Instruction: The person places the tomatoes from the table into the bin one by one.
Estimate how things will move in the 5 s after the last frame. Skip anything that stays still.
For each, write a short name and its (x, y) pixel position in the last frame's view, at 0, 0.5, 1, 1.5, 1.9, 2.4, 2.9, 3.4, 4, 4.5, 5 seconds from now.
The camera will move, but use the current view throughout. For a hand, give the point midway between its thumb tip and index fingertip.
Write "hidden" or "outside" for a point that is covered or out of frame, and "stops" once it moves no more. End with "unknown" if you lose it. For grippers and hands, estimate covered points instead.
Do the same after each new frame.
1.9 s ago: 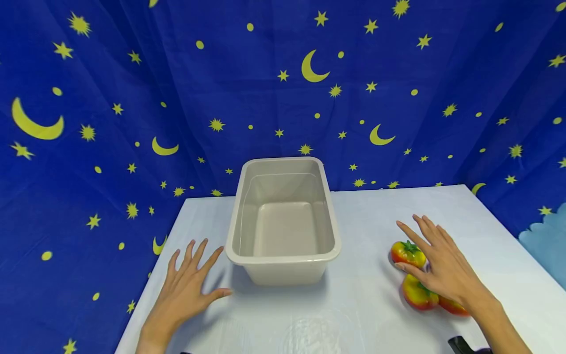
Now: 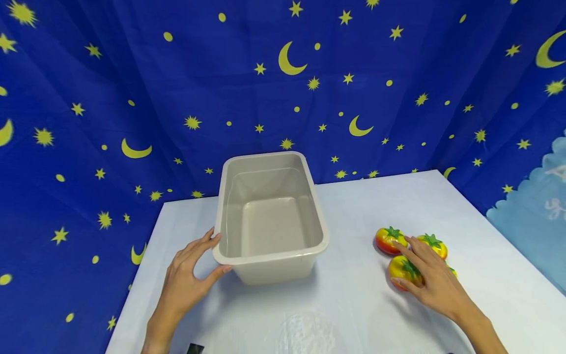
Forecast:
red and yellow toy tomato: (405, 272) (405, 272) (405, 271) (404, 269) (392, 255) (370, 229) (348, 210) (329, 201) (303, 199) (279, 198) (259, 201)
right hand: (395, 263) (395, 265) (394, 271) (395, 271) (383, 259) (366, 234) (347, 217) (330, 209) (310, 199) (292, 195) (271, 199)

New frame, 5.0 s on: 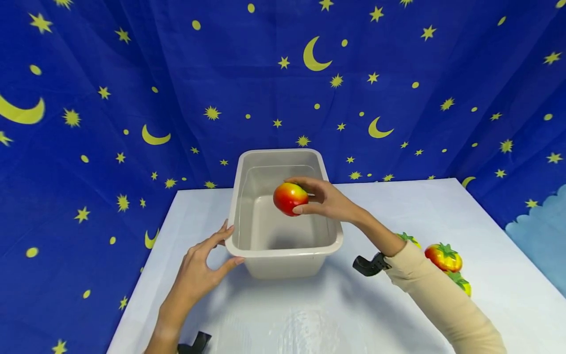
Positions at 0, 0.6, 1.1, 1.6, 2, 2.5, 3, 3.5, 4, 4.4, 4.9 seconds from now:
red and yellow toy tomato: (291, 199) (303, 231) stops
right hand: (288, 196) (283, 198) (285, 195) (293, 192) (314, 184) (354, 177) (394, 181) (412, 192) (418, 209) (416, 216) (413, 224)

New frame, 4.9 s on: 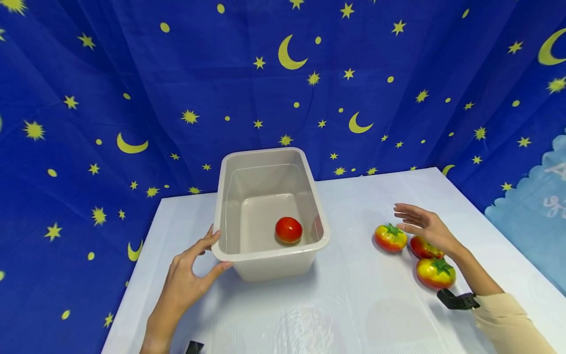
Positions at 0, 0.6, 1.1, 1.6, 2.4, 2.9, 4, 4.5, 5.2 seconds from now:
red and yellow toy tomato: (390, 238) (390, 238) (390, 238) (391, 238) (390, 238) (389, 230) (378, 210) (368, 202) (350, 194)
right hand: (396, 216) (392, 225) (389, 229) (387, 234) (386, 236) (388, 228) (377, 209) (368, 201) (351, 193)

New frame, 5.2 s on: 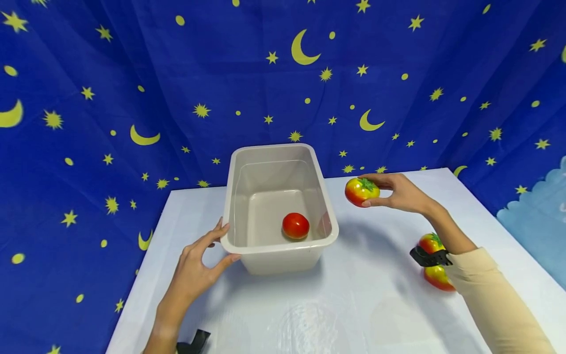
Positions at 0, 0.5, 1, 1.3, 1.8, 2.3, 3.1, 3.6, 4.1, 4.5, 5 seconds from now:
red and yellow toy tomato: (362, 192) (350, 182) (343, 176) (338, 173) (324, 173) (309, 176) (296, 177) (299, 176) (298, 180) (292, 195) (292, 195)
right hand: (361, 191) (349, 182) (342, 176) (337, 172) (322, 173) (309, 175) (295, 176) (297, 176) (297, 176) (306, 172) (350, 168)

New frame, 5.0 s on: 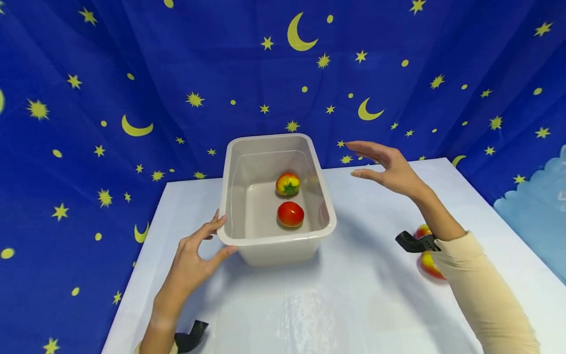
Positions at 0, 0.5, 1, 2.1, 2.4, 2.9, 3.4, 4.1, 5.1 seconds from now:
right hand: (348, 159) (397, 173) (422, 184) (460, 202) (461, 218) (457, 238) (451, 248) (453, 255) (448, 262)

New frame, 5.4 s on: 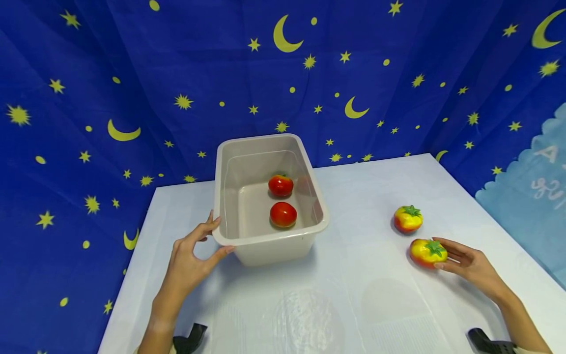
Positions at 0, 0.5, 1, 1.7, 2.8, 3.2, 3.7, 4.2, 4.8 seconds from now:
red and yellow toy tomato: (428, 253) (430, 246) (420, 235) (392, 212) (358, 189) (346, 181) (334, 174) (313, 175) (287, 180)
right hand: (435, 252) (437, 245) (427, 235) (399, 211) (364, 187) (352, 179) (340, 171) (316, 172) (291, 176)

